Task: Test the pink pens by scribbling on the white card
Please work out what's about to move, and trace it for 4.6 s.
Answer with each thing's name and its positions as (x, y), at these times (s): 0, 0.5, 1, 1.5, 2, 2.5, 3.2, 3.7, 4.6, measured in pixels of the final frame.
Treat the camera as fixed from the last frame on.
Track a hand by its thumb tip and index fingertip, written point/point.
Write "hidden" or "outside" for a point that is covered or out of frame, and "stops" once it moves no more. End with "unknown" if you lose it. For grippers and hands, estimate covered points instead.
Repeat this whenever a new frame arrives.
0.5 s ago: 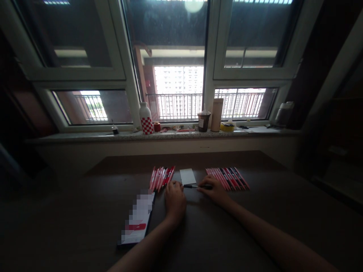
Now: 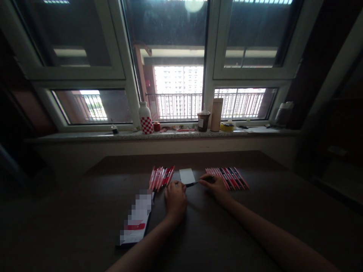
black pen: (200, 182) (205, 181) (206, 180) (206, 180) (207, 180) (207, 180) (205, 175) (203, 176) (203, 177)
white card: (187, 176) (187, 176) (190, 179) (190, 179) (190, 179) (189, 181) (190, 183) (193, 186) (196, 192)
left hand: (183, 187)/(184, 187) (188, 191)/(188, 184) (192, 194)/(191, 190) (192, 195)/(191, 190) (192, 194)/(191, 190) (190, 192)/(189, 187) (189, 192)/(190, 190) (189, 193)/(190, 191) (192, 195)/(190, 189)
right hand: (200, 181)/(201, 179) (208, 168)/(208, 172) (217, 165)/(212, 174) (215, 166)/(213, 174) (216, 165)/(213, 174) (215, 165)/(212, 174) (205, 170)/(206, 170) (199, 177)/(200, 174) (196, 181)/(196, 182)

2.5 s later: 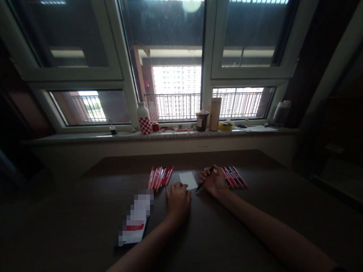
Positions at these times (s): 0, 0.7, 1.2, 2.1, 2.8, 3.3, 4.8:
white card: (188, 181) (189, 183) (192, 186) (195, 191) stops
right hand: (214, 164)/(211, 174) (204, 169)/(204, 169) (197, 177)/(199, 174) (195, 181)/(195, 181) (193, 185)/(192, 186) (193, 184)/(192, 185) (195, 180)/(194, 181)

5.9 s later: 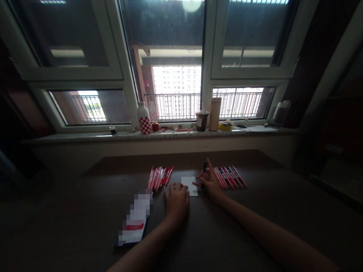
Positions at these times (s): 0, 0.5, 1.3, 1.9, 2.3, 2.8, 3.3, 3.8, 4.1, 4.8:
black pen: (204, 173) (203, 174) (198, 171) (191, 184) (190, 184) (191, 185) (200, 175) (203, 173) stops
left hand: (188, 192)/(189, 189) (189, 193)/(190, 188) (187, 189)/(187, 180) (185, 186)/(187, 181) (184, 185)/(186, 183) (183, 186)/(182, 178) (185, 190)/(184, 180) (186, 190)/(187, 185) (186, 191)/(187, 186) (187, 191)/(189, 189)
right hand: (200, 177)/(210, 160) (200, 178)/(208, 160) (199, 177)/(196, 169) (197, 186)/(189, 182) (197, 185)/(191, 181) (197, 187)/(192, 184) (202, 178)/(201, 175) (206, 178)/(205, 177) stops

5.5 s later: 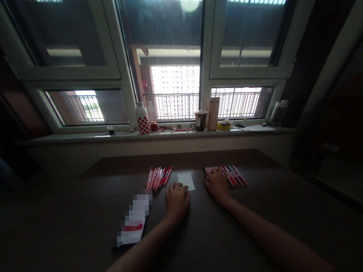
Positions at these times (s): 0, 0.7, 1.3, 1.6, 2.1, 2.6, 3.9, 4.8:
pink pen: (168, 175) (168, 175) (168, 175) (169, 175) (172, 175) (177, 177) (181, 175) (190, 183)
left hand: (187, 193)/(188, 188) (188, 192)/(188, 185) (184, 191)/(181, 182) (186, 190)/(177, 180) (186, 191)/(176, 180) (186, 191)/(178, 181) (179, 186)/(180, 182) (181, 186)/(183, 184)
right hand: (207, 177)/(207, 176) (206, 176)/(206, 174) (194, 189)/(191, 189) (195, 188)/(193, 188) (195, 187)/(192, 188) (195, 188)/(192, 187) (195, 188)/(190, 185) (197, 182)/(194, 180)

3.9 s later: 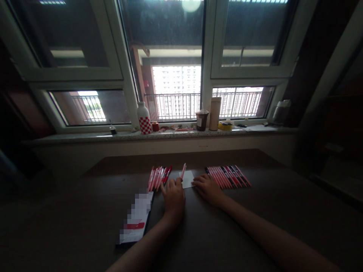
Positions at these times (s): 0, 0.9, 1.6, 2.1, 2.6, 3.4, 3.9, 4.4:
pink pen: (182, 175) (191, 183) stops
left hand: (180, 185)/(181, 182) (182, 186)/(184, 184) (186, 187)/(187, 188) (183, 189)/(187, 189) (182, 189)/(187, 190) (185, 189)/(187, 188) stops

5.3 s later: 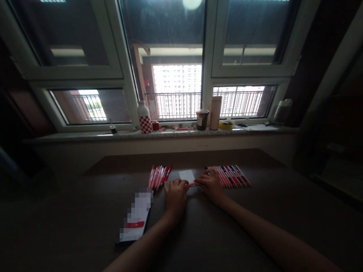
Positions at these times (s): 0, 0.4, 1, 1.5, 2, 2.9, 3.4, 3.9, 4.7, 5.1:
pink pen: (192, 184) (192, 185) (192, 184) (193, 184) (192, 185) (192, 184) (192, 184) (193, 184) (199, 178) (201, 175)
right hand: (196, 183)/(194, 181) (196, 183)/(193, 182) (195, 184)/(193, 183) (195, 184)/(193, 183) (195, 185)/(193, 183) (195, 184)/(193, 183) (195, 184)/(192, 182) (196, 183)/(193, 181) (204, 178)/(199, 177) (208, 179)/(200, 176)

